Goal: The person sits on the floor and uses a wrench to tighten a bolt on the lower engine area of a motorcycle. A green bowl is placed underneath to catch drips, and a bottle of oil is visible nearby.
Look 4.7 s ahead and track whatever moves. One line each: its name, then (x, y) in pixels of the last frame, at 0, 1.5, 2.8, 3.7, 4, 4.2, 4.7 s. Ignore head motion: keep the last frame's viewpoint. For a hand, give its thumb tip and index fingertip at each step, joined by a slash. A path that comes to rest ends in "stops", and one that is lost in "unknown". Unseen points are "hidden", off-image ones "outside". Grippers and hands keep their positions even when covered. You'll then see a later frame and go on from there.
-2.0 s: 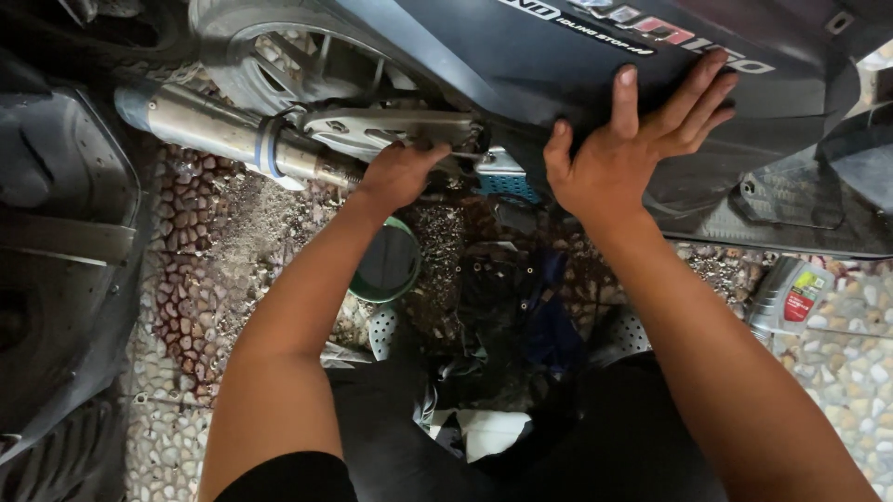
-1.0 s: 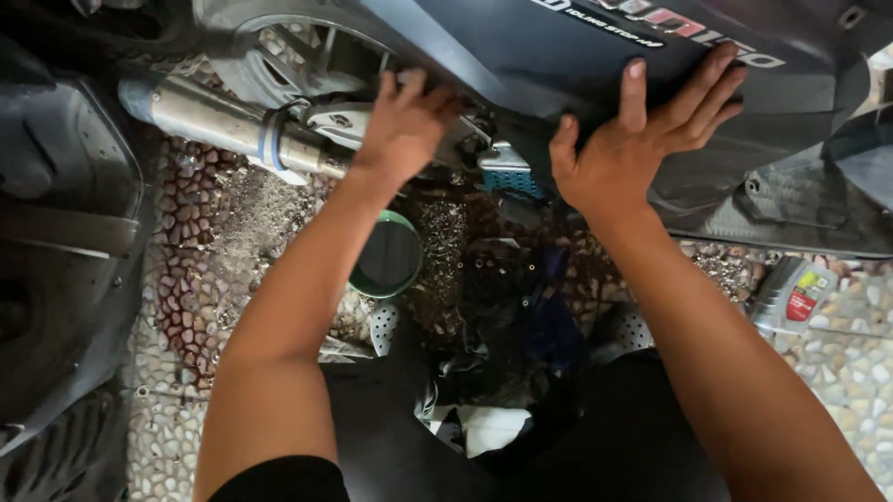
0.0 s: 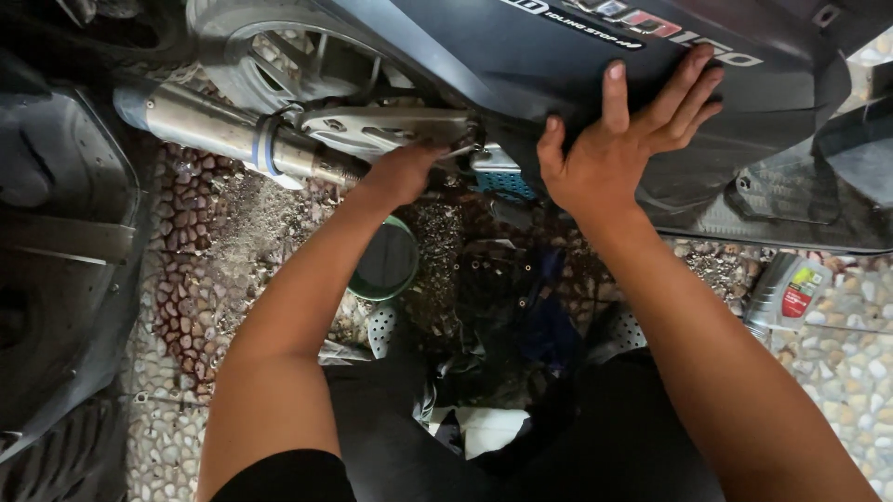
metal socket wrench: (455, 152) (468, 135) (472, 159) (467, 170) (463, 148) (464, 153) (471, 163)
left hand: (421, 169)/(446, 147) (441, 132)/(459, 107) (457, 176)/(465, 167) (454, 164)/(454, 165) (428, 150)/(452, 134) (425, 172)/(456, 140) (446, 179)/(464, 161)
right hand: (562, 122)/(619, 69) (566, 126)/(622, 78) (573, 126)/(633, 82) (573, 126)/(637, 80) (571, 130)/(630, 78) stops

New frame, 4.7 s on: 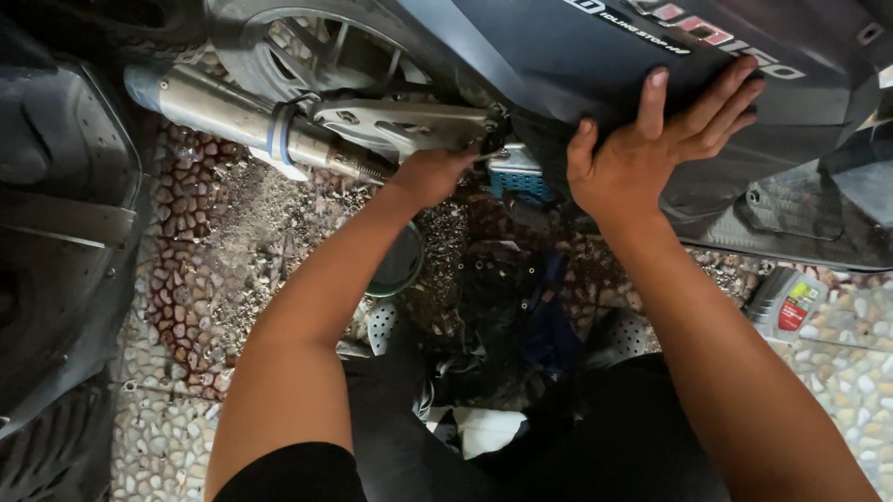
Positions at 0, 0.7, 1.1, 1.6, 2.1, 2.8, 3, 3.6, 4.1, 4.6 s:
metal socket wrench: (480, 158) (477, 129) (476, 148) (480, 160) (476, 151) (470, 154) (471, 146) (475, 154) (486, 129) (477, 151)
left hand: (454, 173)/(474, 155) (451, 125)/(458, 111) (459, 137)/(469, 128) (460, 179)/(475, 165) (456, 167)/(469, 152) (451, 140)/(457, 138) (442, 141)/(466, 126) (462, 164)/(470, 154) (455, 129)/(473, 107) (438, 152)/(470, 132)

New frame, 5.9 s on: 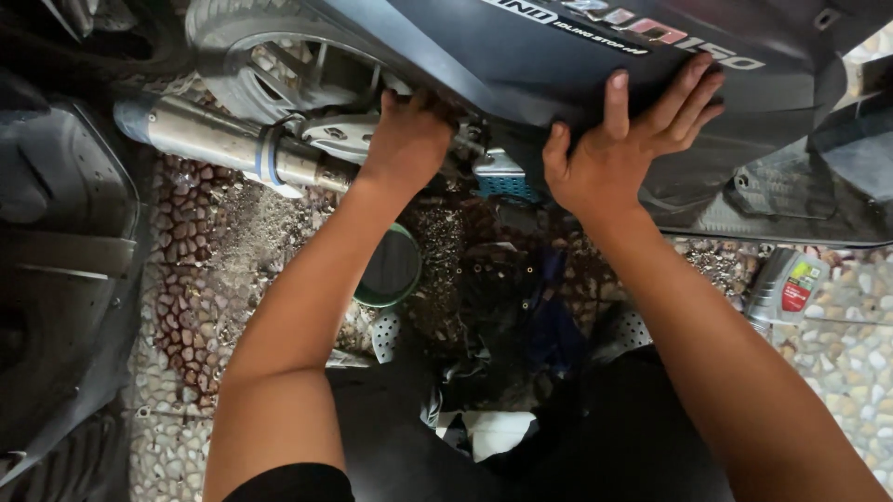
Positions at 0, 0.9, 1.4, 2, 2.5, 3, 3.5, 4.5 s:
metal socket wrench: (465, 142) (465, 156) (456, 146) (454, 147) (459, 148) (449, 138) (439, 158) hidden
left hand: (436, 137)/(444, 121) (434, 178)/(456, 152) (428, 162)/(436, 150) (424, 136)/(441, 129) (426, 166)/(441, 142) (418, 138)/(432, 125) (406, 147)/(417, 139) (522, 333)/(524, 312)
right hand: (566, 129)/(622, 77) (566, 127)/(625, 75) (567, 127)/(622, 77) (567, 128)/(624, 79) (567, 123)/(625, 76) (564, 123)/(621, 77) (577, 123)/(629, 73) (580, 279)/(570, 243)

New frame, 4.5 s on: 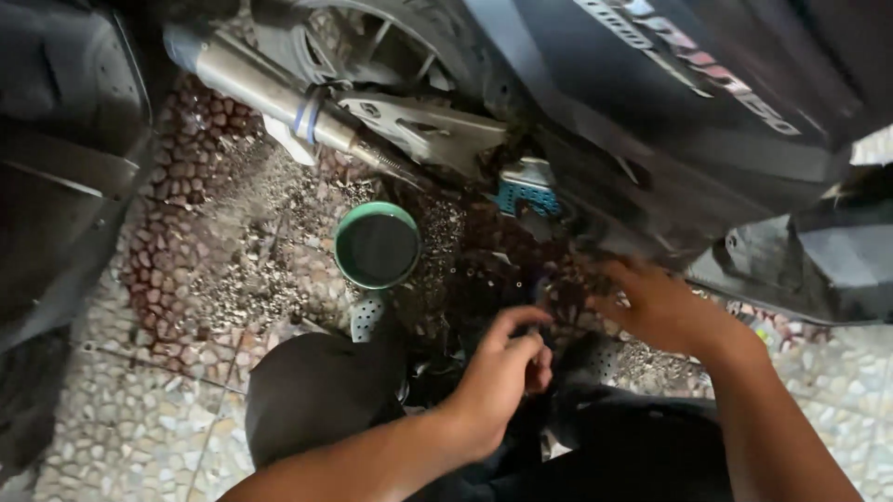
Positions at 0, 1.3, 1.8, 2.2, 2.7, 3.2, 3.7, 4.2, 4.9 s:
metal socket wrench: hidden (519, 289) (533, 232) (545, 254) (510, 267) (494, 187) (516, 184) (529, 191) (519, 188)
left hand: (530, 341)/(535, 321) (507, 306)/(520, 302) (509, 217)/(515, 225) (531, 266)/(535, 267) (486, 288)/(492, 283) (474, 204)/(485, 184) (524, 183)/(491, 186) (536, 196)/(498, 212) (538, 188)/(498, 173)
right hand: (594, 299)/(588, 264) (537, 289)/(524, 270) (560, 279)/(564, 236) (558, 271)/(559, 242) (557, 291)/(546, 265) (547, 288)/(532, 266) (553, 276)/(541, 263) (554, 277)/(543, 265) (554, 290)/(542, 265)

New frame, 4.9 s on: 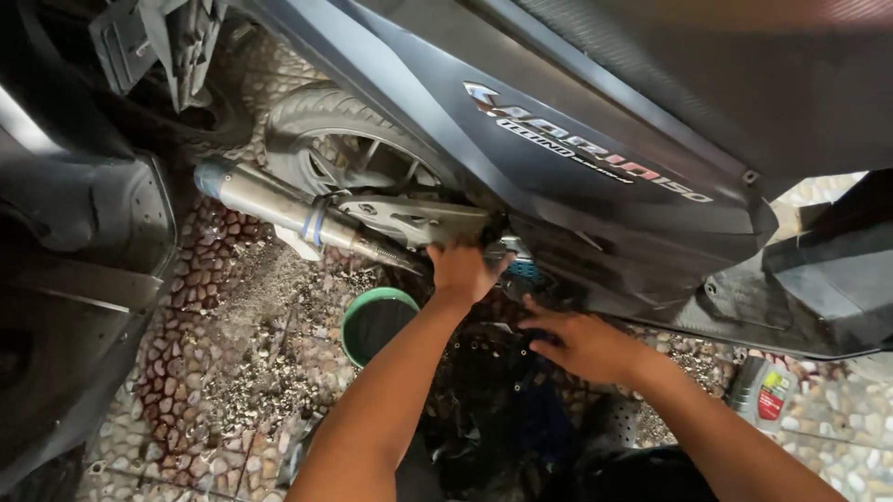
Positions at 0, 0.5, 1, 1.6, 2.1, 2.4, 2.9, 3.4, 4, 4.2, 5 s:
metal socket wrench: (497, 258) (492, 250) (487, 248) (489, 245) (486, 239) (489, 242) (478, 244) stops
left hand: (513, 258)/(477, 246) (508, 256)/(473, 244) (506, 249)/(477, 234) (502, 244)/(474, 223) (497, 238)/(467, 242) (501, 238)/(461, 219) (487, 237)/(461, 217) (453, 243)/(471, 230) (456, 265)/(466, 235) (465, 263)/(470, 247) (454, 247)/(474, 228)
right hand: (536, 350)/(523, 327) (539, 365)/(524, 336) (539, 362)/(528, 333) (541, 367)/(525, 335) (539, 366)/(527, 336) (539, 368)/(528, 335) (540, 370)/(529, 339) stops

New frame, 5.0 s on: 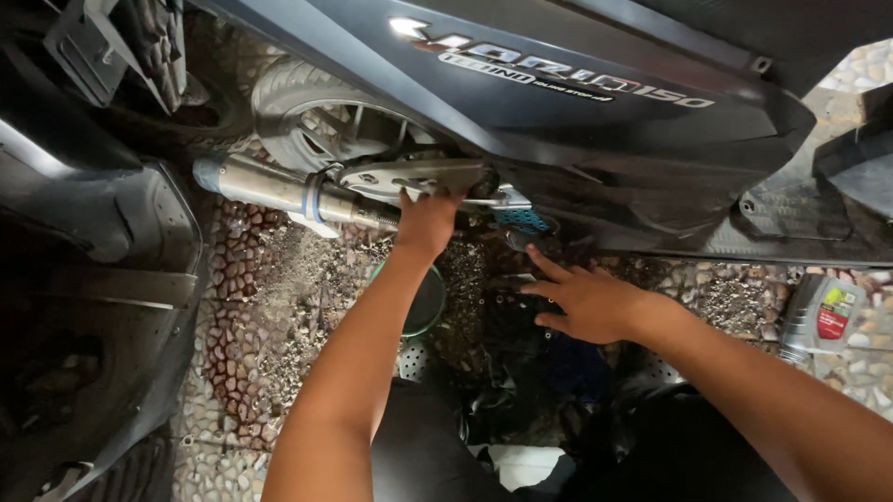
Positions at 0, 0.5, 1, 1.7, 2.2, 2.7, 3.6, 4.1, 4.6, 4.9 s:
metal socket wrench: (474, 202) (481, 199) (482, 197) (476, 193) (480, 195) (467, 172) (471, 194) (479, 197) (468, 166) (468, 165)
left hand: (447, 206)/(466, 183) (456, 222)/(466, 207) (460, 221)/(464, 209) (449, 189)/(462, 170) (452, 220)/(461, 193) (439, 181)/(445, 155) (439, 207)/(454, 190) (454, 225)/(460, 207) (444, 179)/(450, 165) (438, 188)/(451, 173)

